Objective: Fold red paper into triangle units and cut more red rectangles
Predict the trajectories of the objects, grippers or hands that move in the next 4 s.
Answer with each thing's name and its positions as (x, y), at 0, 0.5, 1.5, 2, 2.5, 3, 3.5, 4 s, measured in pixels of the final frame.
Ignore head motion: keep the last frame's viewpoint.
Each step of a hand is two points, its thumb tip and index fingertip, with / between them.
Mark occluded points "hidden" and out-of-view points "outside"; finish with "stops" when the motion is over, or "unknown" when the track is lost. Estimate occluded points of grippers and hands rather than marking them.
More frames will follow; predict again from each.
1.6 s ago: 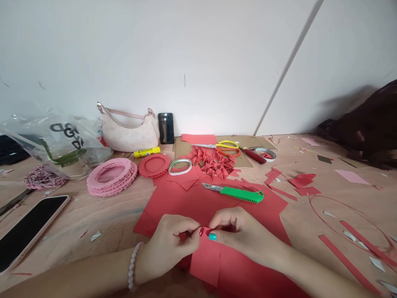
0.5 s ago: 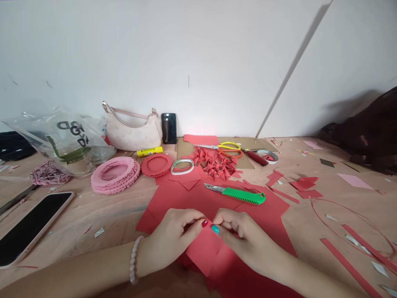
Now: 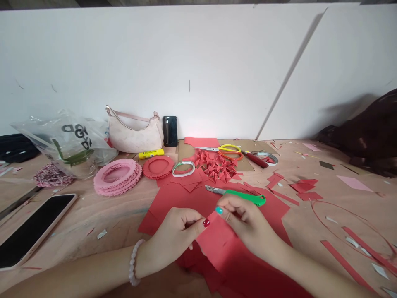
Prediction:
green utility knife: (239, 195) (238, 204) (235, 222) (236, 221) (244, 218) (245, 219) (240, 216) hidden
long red paper strip: (239, 265) (232, 244) (198, 232) (197, 240) (197, 240) (197, 240) (187, 238) (179, 234)
small red paper square: (214, 235) (222, 202) (198, 201) (199, 211) stops
left hand: (206, 221)/(192, 236) (212, 211)/(215, 213) (196, 221)/(195, 190) (199, 229)/(201, 197) unknown
right hand: (217, 207)/(225, 221) (235, 182)/(237, 192) (250, 227)/(238, 224) (251, 230)/(239, 228) (261, 226)/(248, 222) (262, 226)/(249, 222) (253, 223)/(240, 215) unknown

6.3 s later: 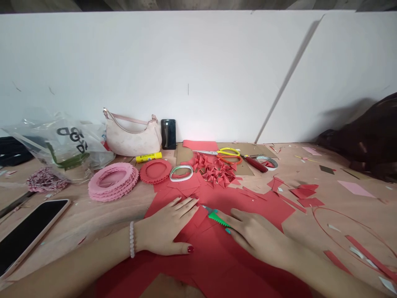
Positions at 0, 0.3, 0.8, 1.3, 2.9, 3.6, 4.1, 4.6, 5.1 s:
green utility knife: (222, 220) (222, 221) (220, 217) hidden (246, 219) stops
long red paper strip: (174, 240) (174, 240) (174, 240) (174, 240) (269, 253) (235, 176) (215, 181) (210, 187) (212, 188)
small red paper square: (197, 216) (197, 216) (197, 216) (197, 216) (212, 204) (196, 189) (201, 200) (202, 206) (206, 210)

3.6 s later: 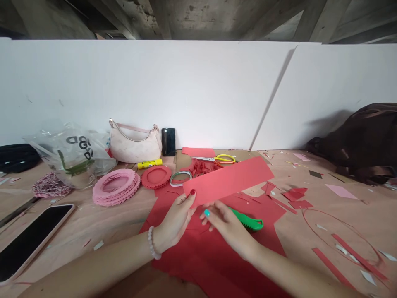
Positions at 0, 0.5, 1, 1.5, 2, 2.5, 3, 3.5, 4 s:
long red paper strip: (230, 180) (212, 185) (208, 190) (210, 192) (206, 195) (200, 196) (206, 190) (188, 184) (197, 185)
small red paper square: (195, 192) (199, 203) (200, 208) (204, 212) (203, 214) (204, 216) (204, 211) (198, 228) (207, 202)
left hand: (196, 191)/(193, 200) (195, 189)/(196, 193) (194, 194)/(189, 206) (196, 198)/(196, 203) (195, 199)/(200, 203) (197, 207)/(192, 206) (193, 200)/(196, 199) (181, 178)/(176, 188) (193, 193)/(198, 203)
right hand: (206, 212)/(204, 213) (205, 197)/(211, 206) (208, 201)/(212, 208) (209, 204)/(212, 213) (207, 206)/(200, 203) (205, 207)/(199, 206) (209, 202)/(203, 193) (204, 219)/(201, 209) (211, 205)/(206, 201)

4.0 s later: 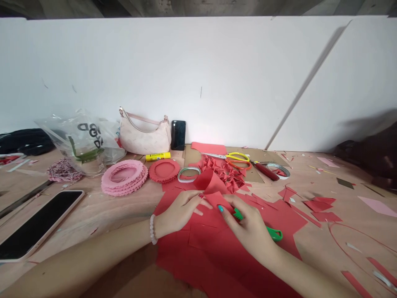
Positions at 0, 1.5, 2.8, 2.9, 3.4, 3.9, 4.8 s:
green utility knife: (251, 223) (251, 223) (249, 221) (247, 219) (238, 239) (241, 220) hidden
long red paper strip: (208, 184) (248, 261) (198, 251) (196, 251) (195, 257) (193, 262) (174, 253)
small red paper square: (218, 204) (214, 232) (201, 213) (201, 213) (201, 213) (203, 215) (202, 222)
left hand: (204, 193)/(209, 204) (214, 207)/(198, 216) (196, 200)/(199, 204) (196, 199)/(200, 197) (207, 212)/(206, 188) (210, 235)/(207, 206) (201, 250)/(214, 215)
right hand: (223, 208)/(218, 202) (231, 214)/(234, 220) (238, 211)/(245, 209) (242, 216)/(247, 214) (251, 243)/(246, 240) (247, 224)/(249, 224) unknown

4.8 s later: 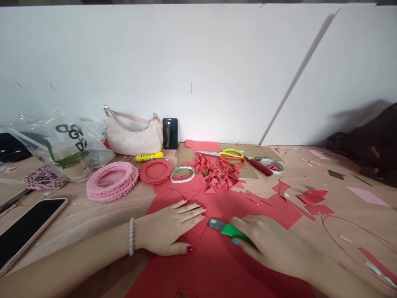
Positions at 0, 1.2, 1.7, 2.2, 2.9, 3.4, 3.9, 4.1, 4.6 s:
green utility knife: hidden (233, 239) (231, 237) (234, 245) (220, 232) (219, 221) (231, 221) (232, 223) (267, 252)
long red paper strip: (164, 261) (164, 269) (156, 264) (156, 264) (156, 264) (156, 264) (158, 251) (159, 251) (233, 252)
small red paper square: (195, 225) (195, 231) (194, 232) (194, 232) (194, 232) (194, 232) (195, 226) (196, 224) (201, 199)
left hand: (193, 255)/(207, 217) (191, 277)/(202, 218) (183, 283)/(203, 221) (184, 277)/(202, 216) (185, 282)/(203, 222) (185, 280)/(203, 220) (192, 223)/(202, 221) (190, 221)/(195, 221) (202, 197)/(199, 195)

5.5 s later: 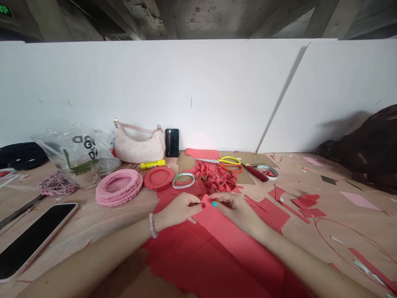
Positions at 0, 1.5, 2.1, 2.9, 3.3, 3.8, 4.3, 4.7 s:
long red paper strip: (239, 244) (228, 183) (218, 190) (198, 235) (198, 252) (231, 196) (220, 185) (202, 180)
small red paper square: (207, 211) (199, 193) (206, 207) (207, 209) (208, 209) (205, 209) (201, 211) (189, 234)
left hand: (207, 206)/(194, 211) (198, 191)/(187, 204) (200, 194)/(197, 204) (201, 198)/(200, 202) (203, 200)/(197, 208) (197, 205)/(206, 190) (192, 192)/(193, 196) (188, 183)/(189, 175)
right hand: (215, 202)/(207, 198) (207, 213)/(205, 218) (211, 204)/(217, 216) (219, 211)/(210, 205) (219, 213)/(208, 207) (213, 207)/(220, 211) (208, 220)/(206, 210) (205, 224)/(199, 213)

